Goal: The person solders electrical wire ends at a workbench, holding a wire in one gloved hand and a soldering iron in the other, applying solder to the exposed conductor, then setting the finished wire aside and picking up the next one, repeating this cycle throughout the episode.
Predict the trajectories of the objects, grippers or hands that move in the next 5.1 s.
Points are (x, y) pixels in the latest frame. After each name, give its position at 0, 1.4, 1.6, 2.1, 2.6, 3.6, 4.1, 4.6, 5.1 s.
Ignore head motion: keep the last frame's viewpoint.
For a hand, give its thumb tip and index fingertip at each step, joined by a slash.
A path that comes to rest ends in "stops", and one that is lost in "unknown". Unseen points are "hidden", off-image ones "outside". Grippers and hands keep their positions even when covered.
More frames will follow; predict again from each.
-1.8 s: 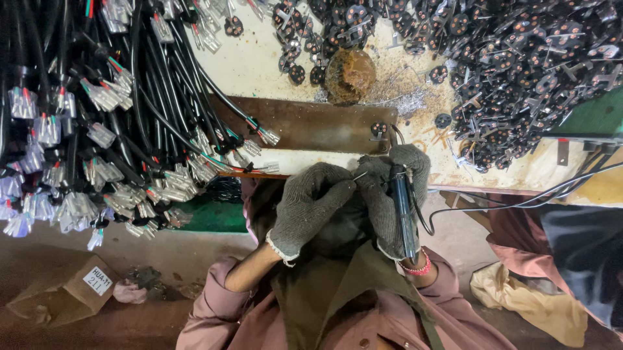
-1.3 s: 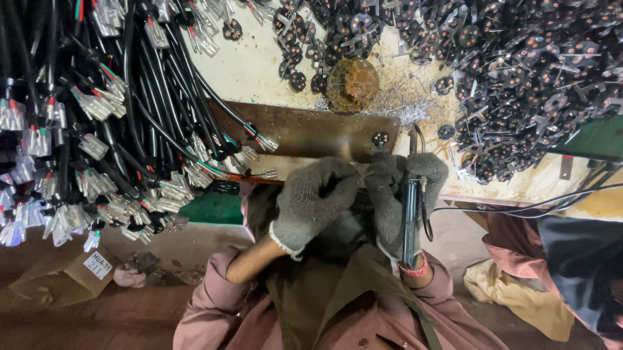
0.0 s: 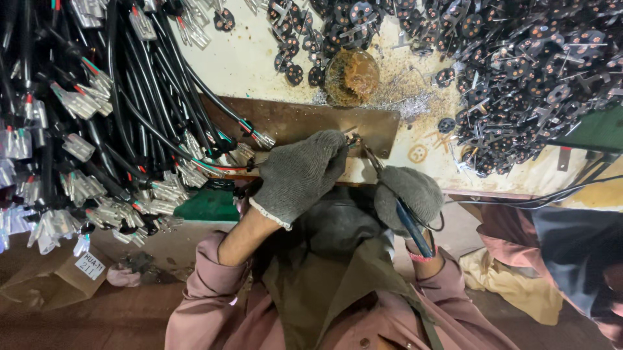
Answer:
blue-handled soldering iron: (397, 199) (391, 196) (390, 195) (391, 196) (391, 195) (448, 218) (407, 179) (367, 203) (413, 196)
black cable with red and green wires: (345, 144) hidden hidden hidden hidden (344, 152) (340, 152) (335, 153) (355, 159)
round black contact disc: (351, 139) (351, 139) (351, 139) (351, 139) (351, 139) (359, 156) (364, 145) (359, 151) (368, 149)
left hand: (341, 153)/(339, 146) (348, 158)/(348, 137) (345, 156)/(346, 138) (347, 157)/(348, 137) (351, 159)/(347, 143) (344, 150)/(345, 145) (347, 157)/(343, 144) (350, 143)/(342, 139) (342, 173)/(352, 149)
right hand: (383, 185)/(390, 171) (367, 186)/(376, 172) (368, 186)/(377, 174) (366, 186)/(377, 171) (372, 188)/(380, 174) (432, 195)/(412, 192) (376, 153)/(386, 150) (345, 188)/(356, 174) (369, 179)/(394, 160)

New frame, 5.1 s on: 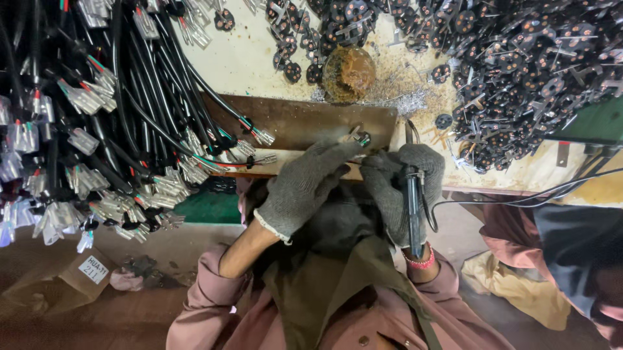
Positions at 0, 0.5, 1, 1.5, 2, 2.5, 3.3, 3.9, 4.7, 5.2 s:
blue-handled soldering iron: (413, 194) (415, 195) (415, 187) (424, 186) (426, 183) (414, 188) (390, 178) (392, 176) (393, 194) (392, 196)
black cable with red and green wires: (354, 157) (355, 168) (356, 168) (370, 167) (319, 92) (324, 125) (355, 146) (352, 141) stops
round black contact disc: (362, 139) (346, 134) (341, 136) (352, 145) (283, 62) (301, 99) (355, 141) stops
left hand: (341, 171)/(351, 147) (346, 177)/(346, 167) (344, 176)/(346, 163) (358, 174)/(360, 166) (316, 106)/(312, 96) (320, 131)/(315, 125) (344, 152)/(341, 143) (347, 148)/(344, 137) stops
right hand: (368, 178)/(394, 158) (367, 186)/(390, 158) (364, 179)/(403, 154) (376, 167)/(402, 153) (393, 155)/(420, 151) (383, 154)/(401, 151) (365, 152)/(373, 142) (358, 155)/(365, 134) (372, 186)/(381, 174) (365, 188)/(377, 171)

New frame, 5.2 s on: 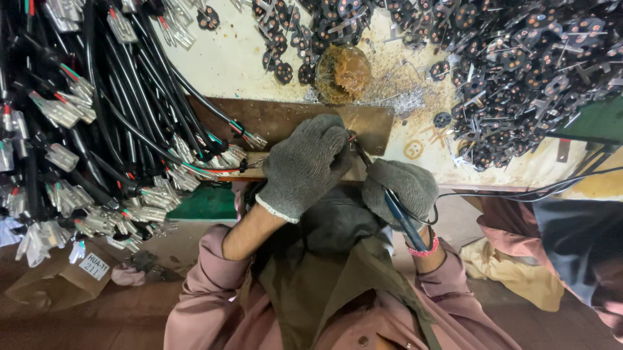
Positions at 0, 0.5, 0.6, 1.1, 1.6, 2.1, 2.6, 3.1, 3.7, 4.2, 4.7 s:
blue-handled soldering iron: (389, 194) (393, 193) (389, 193) (389, 192) (387, 195) (428, 177) (406, 163) (419, 182) (423, 175) (446, 150) (431, 163)
black cable with red and green wires: (349, 139) (349, 138) (349, 138) (339, 138) (328, 138) (316, 137) (323, 137) (339, 140) (322, 167) hidden hidden
round black contact disc: (350, 136) (352, 136) (351, 136) (351, 136) (351, 137) (320, 136) (326, 135) (343, 138) (346, 149) hidden hidden
left hand: (346, 149)/(342, 136) (346, 149)/(340, 138) (346, 150)/(341, 137) (345, 150)/(342, 138) (345, 154)/(341, 142) (314, 142)/(311, 141) (320, 142)/(314, 142) (335, 144)/(330, 141) (314, 184)/(315, 161) (380, 181)/(394, 169) (174, 132)/(113, 97)
right hand: (362, 186)/(374, 170) (365, 182)/(377, 169) (365, 182)/(377, 169) (365, 177)/(373, 165) (366, 192)/(377, 178) (407, 163)/(405, 161) (378, 133)/(391, 118) (396, 152)/(409, 144) (394, 144)/(407, 125) (418, 135)/(412, 137) (408, 131)/(433, 124)

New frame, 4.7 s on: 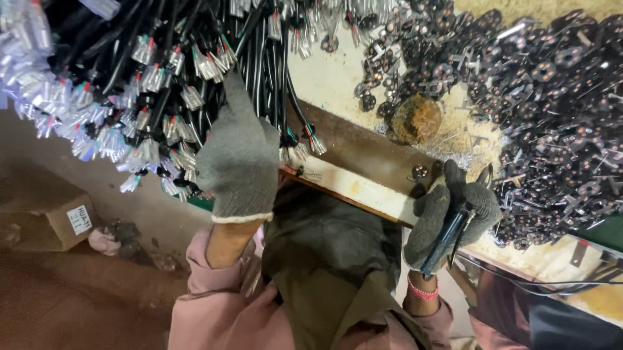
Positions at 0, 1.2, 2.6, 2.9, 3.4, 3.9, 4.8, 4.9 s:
blue-handled soldering iron: (458, 224) (417, 255) (425, 247) (426, 244) (407, 243) (423, 254) (428, 240) (431, 245)
black cable with red and green wires: (297, 172) (330, 164) (378, 206) (374, 203) (369, 205) (375, 217) (378, 211) (379, 211)
left hand: (254, 118)/(227, 73) (349, 184)/(365, 185) (363, 212)/(364, 202) (364, 210)/(369, 199) (365, 211)/(369, 205) (368, 224)/(372, 223) (371, 217)/(370, 212) (372, 216)/(372, 211)
right hand: (445, 189)/(469, 191) (381, 226)/(412, 216) (403, 221)/(421, 208) (391, 214)/(424, 212) (377, 219)/(398, 207) (392, 231)/(417, 222) (386, 218)/(404, 207) (388, 221)/(413, 211)

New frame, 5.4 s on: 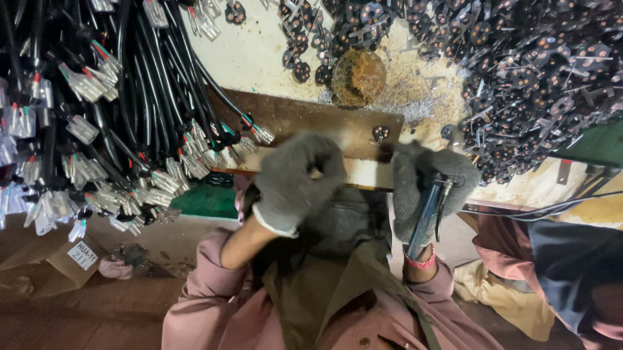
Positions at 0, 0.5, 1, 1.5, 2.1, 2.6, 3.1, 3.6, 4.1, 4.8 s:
blue-handled soldering iron: (433, 199) (411, 185) (407, 179) (410, 160) (393, 170) (385, 174) (399, 198) (394, 199) (394, 203) (391, 206)
black cable with red and green wires: (340, 150) (321, 115) (315, 141) (336, 124) (336, 126) (331, 134) (333, 146) (348, 143) stops
round black contact disc: (381, 133) (376, 142) (375, 134) (370, 128) (363, 132) (357, 133) (360, 139) stops
left hand: (339, 155)/(333, 153) (337, 111)/(328, 109) (338, 136)/(325, 133) (353, 129)/(344, 117) (353, 132)/(340, 119) (346, 136)/(336, 125) (343, 141)/(335, 145) (347, 146)/(338, 149) (353, 153)/(344, 149) (355, 153)/(347, 148)
right hand: (383, 163)/(419, 151) (370, 157)/(395, 143) (381, 147)/(407, 136) (379, 140)/(406, 115) (362, 147)/(388, 130) (358, 153)/(383, 128) (379, 184)/(387, 170) (373, 187)/(385, 171) (371, 185)/(380, 175) (365, 194)/(379, 179)

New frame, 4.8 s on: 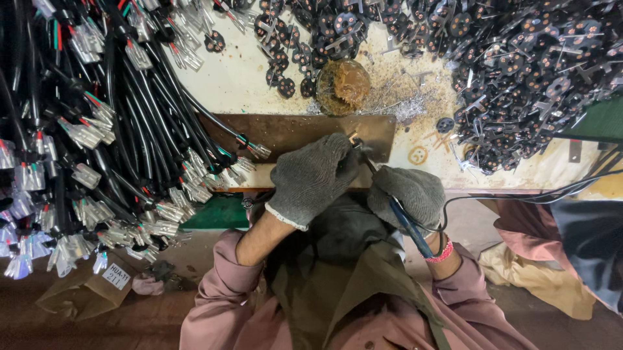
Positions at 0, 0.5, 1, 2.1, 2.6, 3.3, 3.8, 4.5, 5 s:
blue-handled soldering iron: (396, 204) (399, 198) (396, 200) (398, 198) (400, 200) (453, 231) (382, 179) (395, 201) (413, 190)
black cable with red and green wires: (349, 147) hidden hidden hidden hidden hidden hidden (347, 154) (352, 165)
left hand: (354, 155)/(346, 151) (355, 153)/(350, 148) (355, 155)/(354, 144) (358, 156)/(347, 149) (357, 157)/(348, 153) (345, 156)/(340, 154) (354, 168)/(344, 152) (344, 170)/(339, 160) (342, 180)/(343, 168)
right hand: (370, 194)/(381, 179) (373, 187)/(383, 174) (373, 190)/(382, 179) (372, 188)/(382, 175) (377, 187)/(387, 174) (398, 181)/(410, 170) (368, 161)/(378, 145) (359, 176)/(374, 165) (374, 182)/(391, 159)

